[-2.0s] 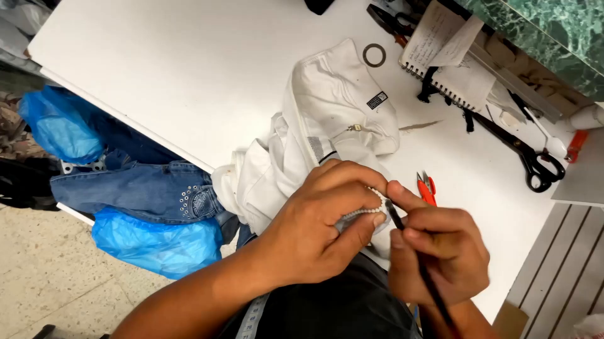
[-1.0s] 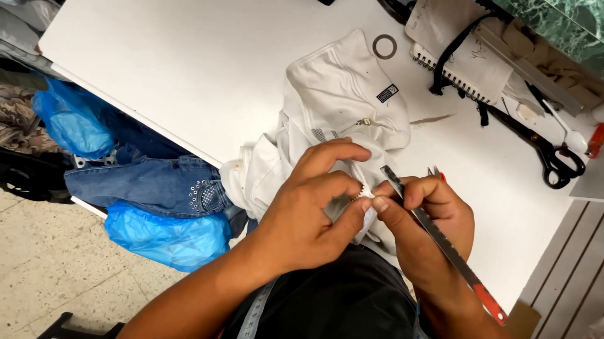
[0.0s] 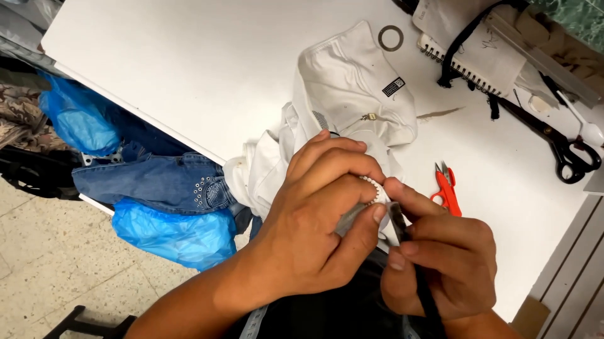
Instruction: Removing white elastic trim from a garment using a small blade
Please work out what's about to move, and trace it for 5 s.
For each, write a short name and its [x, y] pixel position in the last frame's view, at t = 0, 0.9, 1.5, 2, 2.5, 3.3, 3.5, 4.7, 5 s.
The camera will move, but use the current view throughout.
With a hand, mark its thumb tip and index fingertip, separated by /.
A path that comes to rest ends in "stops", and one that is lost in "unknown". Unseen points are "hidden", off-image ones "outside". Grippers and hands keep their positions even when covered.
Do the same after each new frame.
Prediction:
white zippered garment: [330, 127] [330, 130] [333, 129] [331, 132] [333, 134] [339, 139] [343, 141] [345, 133] [339, 130]
thin metal blade with red end: [420, 278] [422, 271] [439, 279] [420, 279] [415, 273] [462, 268] [460, 230] [393, 275] [395, 274]
left hand: [378, 209]/[377, 205] [382, 209]/[378, 207] [377, 216]/[378, 207] [375, 219]/[375, 212] [377, 223]/[379, 214] [380, 225]/[385, 216] [360, 220]/[362, 213] [350, 181]/[336, 198] [348, 167]/[329, 183]
right hand: [398, 253]/[410, 245] [399, 232]/[411, 232] [420, 243]/[439, 238] [401, 249]/[416, 248] [393, 236]/[411, 247] [384, 220]/[402, 226] [385, 212]/[415, 208] [372, 260]/[373, 223] [388, 257]/[380, 223]

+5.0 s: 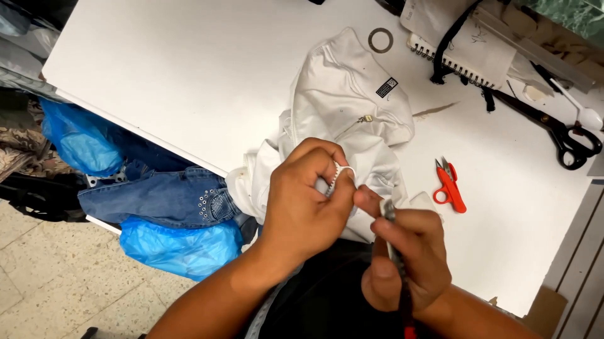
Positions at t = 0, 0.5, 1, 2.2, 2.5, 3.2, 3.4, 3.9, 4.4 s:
thin metal blade with red end: [400, 273] [383, 260] [406, 238] [401, 255] [406, 255] [429, 267] [431, 272] [442, 273] [476, 265]
left hand: [346, 171]/[329, 188] [338, 173]/[319, 194] [350, 172]/[335, 192] [361, 175]/[350, 188] [371, 190]/[353, 197] [385, 226]/[365, 225] [383, 231]/[367, 229] [392, 238]/[379, 234] [377, 226]/[365, 225]
right hand: [392, 257]/[382, 223] [365, 235]/[364, 221] [356, 196]/[380, 195] [379, 226]/[371, 207] [388, 225]/[400, 218] [400, 243]/[420, 245] [407, 251]/[430, 260] [414, 254]/[430, 256] [458, 244]/[455, 224]

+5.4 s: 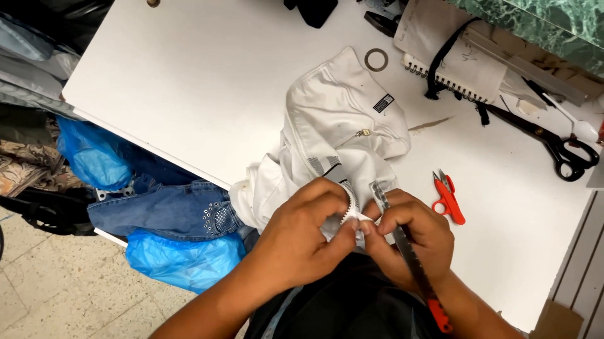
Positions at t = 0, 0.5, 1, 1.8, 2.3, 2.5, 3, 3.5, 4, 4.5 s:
thin metal blade with red end: [411, 257] [417, 252] [433, 217] [416, 262] [425, 270] [426, 271] [420, 258] [420, 257] [420, 253] [420, 265]
left hand: [355, 223]/[347, 216] [354, 216]/[343, 227] [375, 199]/[363, 210] [366, 182]/[350, 205] [373, 212]/[360, 219] [377, 220]/[357, 228] [375, 228]/[359, 233] [379, 237]/[360, 244] [377, 241]/[358, 248] [370, 248]/[354, 248]
right hand: [362, 224]/[382, 234] [372, 209]/[391, 222] [394, 186]/[394, 194] [400, 240]/[392, 217] [400, 254]/[428, 244] [401, 260]/[421, 259] [403, 254]/[425, 266] [410, 269]/[429, 262] [412, 264]/[431, 263] [405, 272]/[426, 270]

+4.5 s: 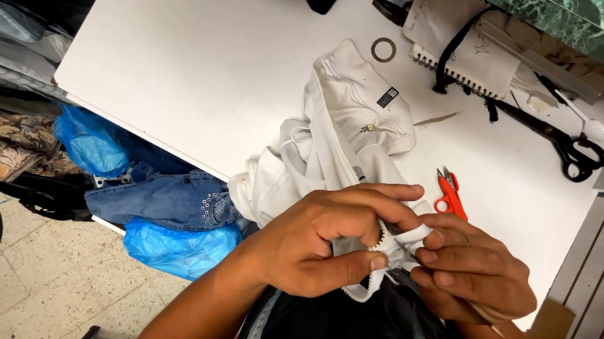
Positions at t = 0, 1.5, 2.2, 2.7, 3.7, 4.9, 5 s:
white zippered garment: [333, 157] [340, 154] [340, 161] [340, 157] [336, 166] [340, 171] [340, 171]
thin metal blade with red end: [429, 273] [414, 249] [418, 296] [405, 281] [421, 285] [436, 292] [440, 294]
left hand: [382, 260]/[365, 259] [344, 231]/[332, 240] [365, 235]/[348, 243] [359, 231]/[340, 236] [366, 266]/[347, 258] [345, 298]/[323, 284] [347, 299]/[327, 288]
right hand: [413, 279]/[436, 280] [363, 223]/[384, 229] [397, 277]/[380, 264] [387, 260]/[403, 258] [400, 272]/[417, 279] [423, 293]/[429, 292] [420, 289]/[427, 291]

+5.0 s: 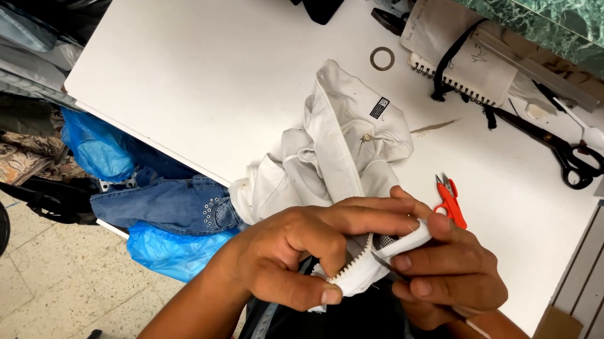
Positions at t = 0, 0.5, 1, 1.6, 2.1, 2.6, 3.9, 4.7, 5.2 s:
white zippered garment: [332, 174] [329, 174] [330, 176] [331, 175] [332, 175] [333, 174] [346, 169] [346, 167] [349, 179]
thin metal blade with red end: [429, 295] [427, 292] [427, 298] [442, 304] [429, 301] [478, 288] [458, 256] [444, 301] [464, 309]
left hand: [336, 298]/[318, 288] [317, 292]/[304, 285] [323, 309]/[312, 300] [316, 301]/[308, 291] [321, 306]/[318, 300] [326, 290]/[315, 287] [361, 237]/[354, 249] [384, 235]/[392, 244] [415, 257]/[405, 268]
right hand: [410, 290]/[416, 291] [414, 290]/[422, 293] [399, 283]/[402, 291] [422, 303]/[402, 298] [391, 282]/[396, 287] [469, 274]/[454, 257] [389, 227]/[413, 233] [419, 280]/[433, 273] [436, 283]/[457, 286]

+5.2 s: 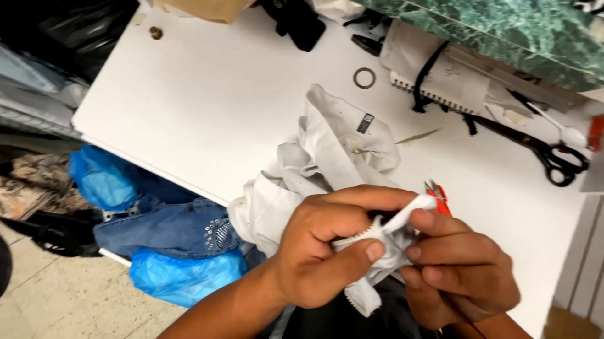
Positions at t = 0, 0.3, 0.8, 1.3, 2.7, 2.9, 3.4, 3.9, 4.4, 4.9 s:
thin metal blade with red end: [439, 294] [447, 293] [445, 302] [440, 294] [458, 298] [458, 299] [488, 302] [444, 242] [433, 264] [414, 238]
left hand: [378, 242]/[377, 257] [384, 258]/[352, 263] [370, 265]/[344, 267] [359, 272]/[334, 266] [368, 300]/[390, 303] [370, 298]/[363, 302] [363, 286]/[347, 278] [334, 251]/[319, 260] [349, 223]/[346, 222] [369, 237]/[373, 245]
right hand: [414, 273]/[430, 273] [424, 281]/[438, 284] [431, 289]/[451, 303] [419, 293]/[439, 299] [425, 283]/[445, 290] [426, 282]/[445, 290] [459, 290]/[462, 283] [389, 222]/[413, 229] [369, 245]/[396, 248] [363, 216]/[379, 213]

